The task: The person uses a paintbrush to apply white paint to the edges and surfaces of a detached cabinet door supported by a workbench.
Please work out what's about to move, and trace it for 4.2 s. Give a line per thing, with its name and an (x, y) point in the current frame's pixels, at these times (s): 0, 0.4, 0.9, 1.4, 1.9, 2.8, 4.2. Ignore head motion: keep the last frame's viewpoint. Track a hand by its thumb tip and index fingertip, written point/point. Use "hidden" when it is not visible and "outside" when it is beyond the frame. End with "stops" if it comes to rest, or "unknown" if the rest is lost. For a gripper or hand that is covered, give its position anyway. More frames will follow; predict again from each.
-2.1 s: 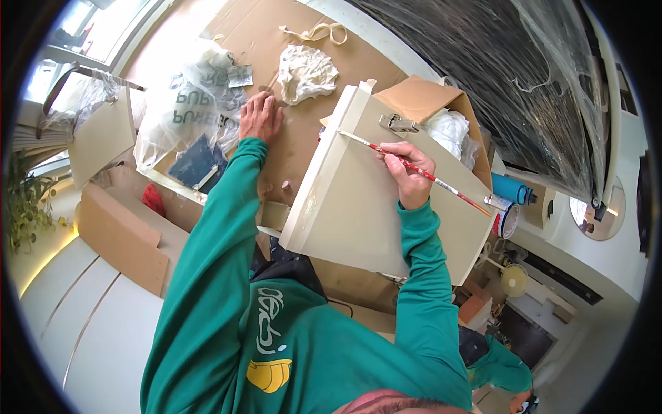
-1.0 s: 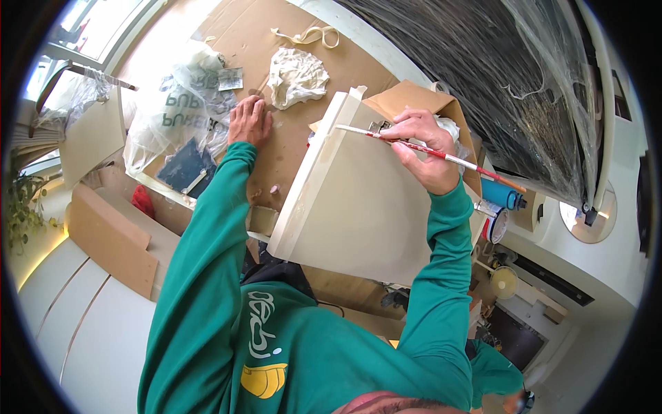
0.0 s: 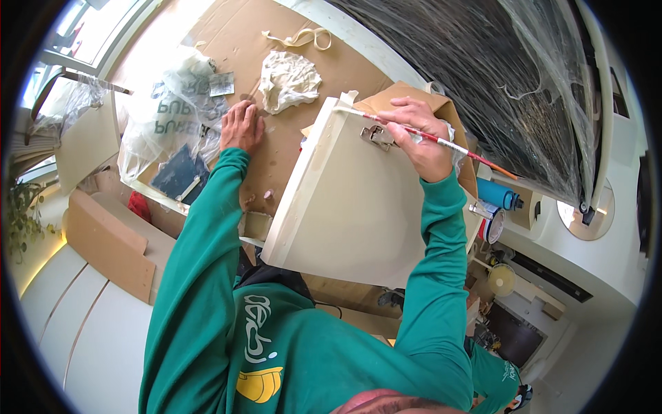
long red and white paintbrush: (429, 137) (429, 132) (429, 134) (427, 147) (425, 149) (400, 199) (394, 220)
right hand: (392, 129)/(384, 118) (393, 123)/(386, 112) (394, 123)/(388, 113) (391, 133)/(383, 122) (389, 138)/(380, 126) (371, 188)/(358, 180) (361, 215)/(351, 206)

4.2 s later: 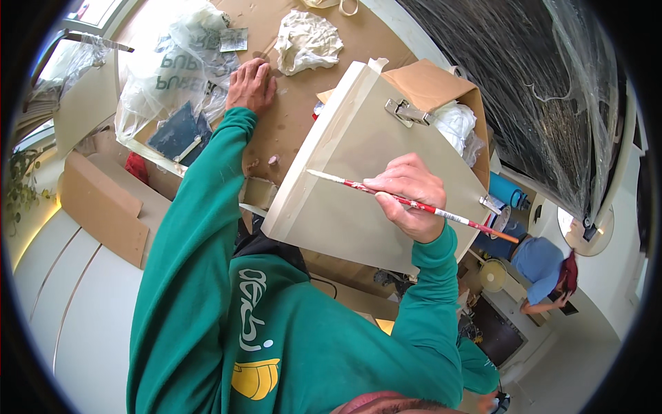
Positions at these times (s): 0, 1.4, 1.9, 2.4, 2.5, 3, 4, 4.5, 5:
long red and white paintbrush: (414, 204) (430, 173) (434, 151) (430, 154) (429, 156) (430, 160) (376, 278) (365, 368) (309, 399)
left hand: (272, 80)/(267, 65) (271, 79)/(268, 65) (271, 79)/(268, 65) (271, 79)/(267, 65) (270, 79)/(267, 65) (271, 79)/(268, 65) (272, 79)/(267, 66) (311, 57)/(314, 51) (366, 61)/(368, 66)
right hand: (377, 194)/(369, 183) (399, 142)/(398, 126) (405, 116)/(407, 99) (404, 123)/(404, 104) (403, 122)/(401, 104) (401, 128)/(397, 111) (353, 252)/(342, 245) (370, 357)/(378, 345) (316, 393)/(324, 383)

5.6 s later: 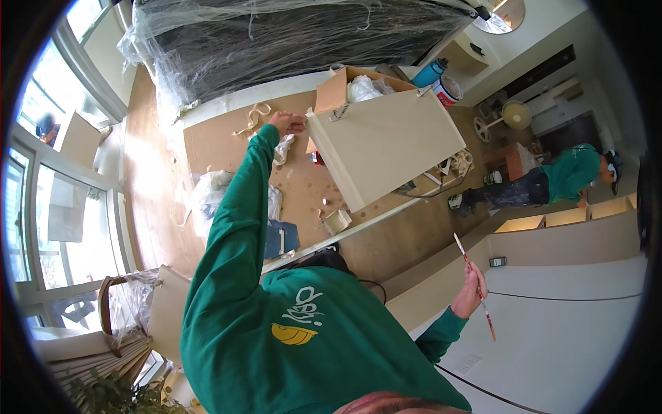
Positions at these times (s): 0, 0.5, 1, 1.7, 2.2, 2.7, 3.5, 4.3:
long red and white paintbrush: (476, 284) (476, 283) (477, 284) (399, 258) (370, 229) (375, 231) (414, 253) (475, 264)
left hand: (301, 116)/(303, 118) (299, 116)/(301, 118) (298, 117)/(302, 119) (275, 195)/(277, 191) (258, 242)/(259, 238) (259, 237)/(259, 233) (247, 227)/(247, 221) (402, 165)/(402, 154)
right hand: (475, 272)/(472, 264) (474, 272)/(473, 263) (476, 272)/(473, 263) (388, 247)/(385, 243) (352, 223)/(350, 221) (359, 225)/(358, 223) (410, 238)/(401, 236) (478, 251)/(478, 245)

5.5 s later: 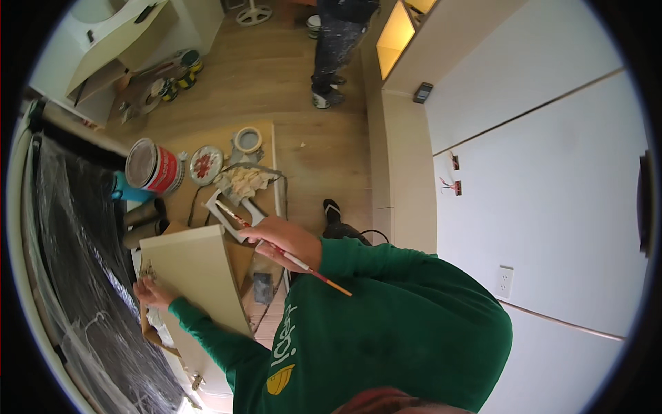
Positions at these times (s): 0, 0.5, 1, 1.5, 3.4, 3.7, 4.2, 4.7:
long red and white paintbrush: (281, 252) (312, 226) (346, 192) (326, 136) (313, 165) (310, 164) (280, 196) (256, 248)
left hand: (143, 278)/(136, 282) (143, 278)/(136, 279) (291, 187)/(302, 180) (309, 115)/(310, 118) (297, 146)/(297, 151) (291, 150)/(289, 153) (254, 197)/(261, 190) (218, 236)/(226, 220)
right hand: (263, 250)/(247, 232) (298, 224)/(293, 192) (331, 187)/(341, 148) (380, 139)/(378, 134) (405, 120)/(408, 122) (388, 177)/(389, 175) (365, 143)/(363, 131) (266, 267)/(243, 233)

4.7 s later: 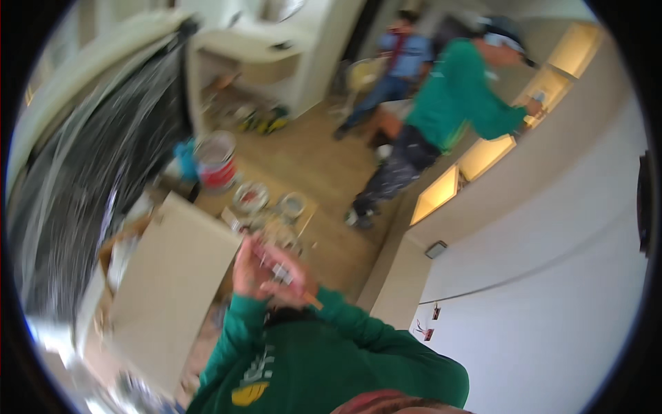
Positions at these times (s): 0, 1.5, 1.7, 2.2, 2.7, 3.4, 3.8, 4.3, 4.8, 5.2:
long red and white paintbrush: (274, 267) (252, 263) (249, 262) (253, 267) (252, 263) (265, 274) (264, 273) (234, 249) (231, 249) (228, 248)
left hand: (253, 239)/(265, 234) (194, 193)/(188, 183) stops
right hand: (274, 283)/(278, 248) (251, 265)/(245, 245) (246, 263)/(240, 242) (252, 269)/(246, 248) (251, 266)/(246, 246) (261, 275)/(257, 254) (261, 272)/(255, 252) (233, 250)/(227, 234) (231, 248)/(225, 232) (229, 246)/(220, 229)

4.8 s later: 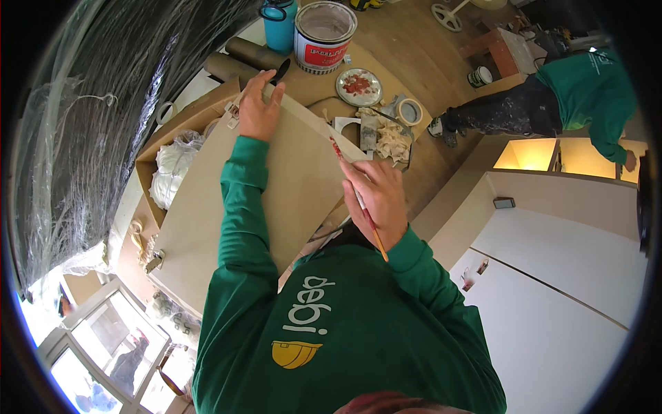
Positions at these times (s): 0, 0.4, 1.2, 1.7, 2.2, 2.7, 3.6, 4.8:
long red and white paintbrush: (356, 190) (351, 189) (370, 209) (341, 183) (342, 177) (340, 181) (398, 234) (473, 245)
left hand: (282, 86)/(274, 72) (282, 85)/(274, 71) (283, 84)/(273, 70) (279, 85)/(274, 71) (279, 85)/(274, 71) (279, 85)/(274, 72) (278, 84)/(272, 72) (303, 135)/(301, 116)
right hand: (354, 187)/(349, 164) (349, 183)/(343, 159) (368, 205)/(366, 182) (338, 174)/(332, 151) (340, 172)/(333, 149) (340, 175)/(333, 150) (393, 228)/(396, 208) (471, 249)/(477, 235)

